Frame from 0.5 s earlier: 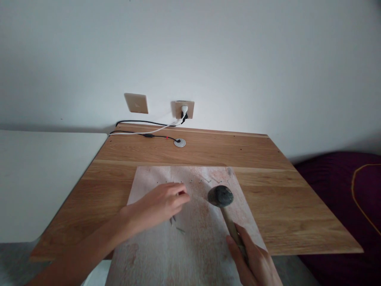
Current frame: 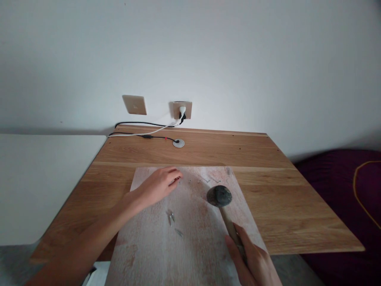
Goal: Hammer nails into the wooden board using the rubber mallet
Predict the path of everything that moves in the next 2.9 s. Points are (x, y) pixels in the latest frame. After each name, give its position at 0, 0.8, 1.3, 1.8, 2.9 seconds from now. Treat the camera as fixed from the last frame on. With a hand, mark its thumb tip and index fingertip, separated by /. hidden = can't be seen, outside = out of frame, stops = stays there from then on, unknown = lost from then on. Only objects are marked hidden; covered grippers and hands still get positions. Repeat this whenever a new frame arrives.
rubber mallet with wooden handle: (223, 210) (223, 210) (223, 210) (211, 201) (194, 191)
left hand: (176, 179)/(181, 182) (177, 180)/(182, 182) (181, 180)/(185, 182) (180, 182)/(184, 182) (176, 183)/(186, 172)
right hand: (228, 235)/(223, 228) (228, 236)/(223, 228) (228, 236)/(223, 229) (214, 225)/(213, 221) (196, 212)/(195, 211)

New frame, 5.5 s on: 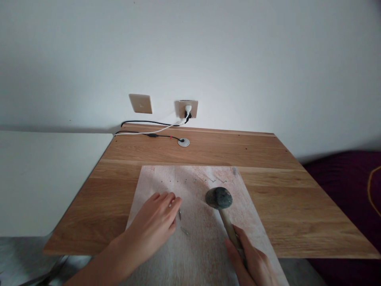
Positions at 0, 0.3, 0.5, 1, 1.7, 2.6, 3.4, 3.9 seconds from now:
rubber mallet with wooden handle: hidden (223, 212) (223, 212) (223, 212) (222, 213) (190, 190) stops
small metal nail: (173, 205) (171, 193) (170, 180) (175, 178) (178, 181) (177, 178) stops
left hand: (166, 213)/(176, 211) (166, 200)/(176, 200) (169, 183)/(175, 183) (174, 181)/(177, 181) (177, 182)/(179, 182) (174, 185)/(181, 170) (174, 184)/(181, 170) (174, 182)/(180, 166)

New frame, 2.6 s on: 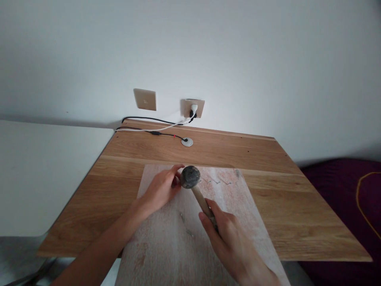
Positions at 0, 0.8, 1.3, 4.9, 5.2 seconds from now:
rubber mallet with wooden handle: (196, 191) (197, 190) (196, 191) (227, 215) (227, 215)
small metal nail: (182, 217) (182, 217) (182, 217) (174, 178) (173, 178)
left hand: (178, 185)/(185, 170) (178, 184)/(186, 170) (177, 182)/(185, 166) (173, 180)/(174, 180) (170, 181)/(173, 181)
right hand: (202, 212)/(198, 208) (201, 212)/(198, 209) (201, 213)/(197, 210) (237, 240)/(228, 233) (236, 240)/(228, 234)

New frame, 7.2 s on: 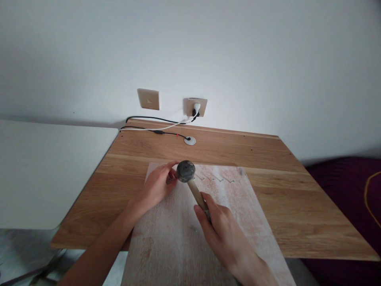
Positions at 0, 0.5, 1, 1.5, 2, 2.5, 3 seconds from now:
rubber mallet with wooden handle: (192, 184) (191, 185) (203, 192) (221, 205) (237, 218) stops
small metal nail: (195, 230) (195, 230) (195, 230) (188, 220) (182, 211) (166, 175) (166, 175)
left hand: (173, 179)/(180, 165) (173, 179)/(180, 166) (175, 179)/(178, 162) (189, 232)/(200, 230) (186, 213)/(196, 212) (167, 176)/(169, 176) (166, 176)/(167, 176)
right hand: (198, 206)/(194, 204) (197, 207)/(193, 205) (208, 215)/(204, 211) unknown

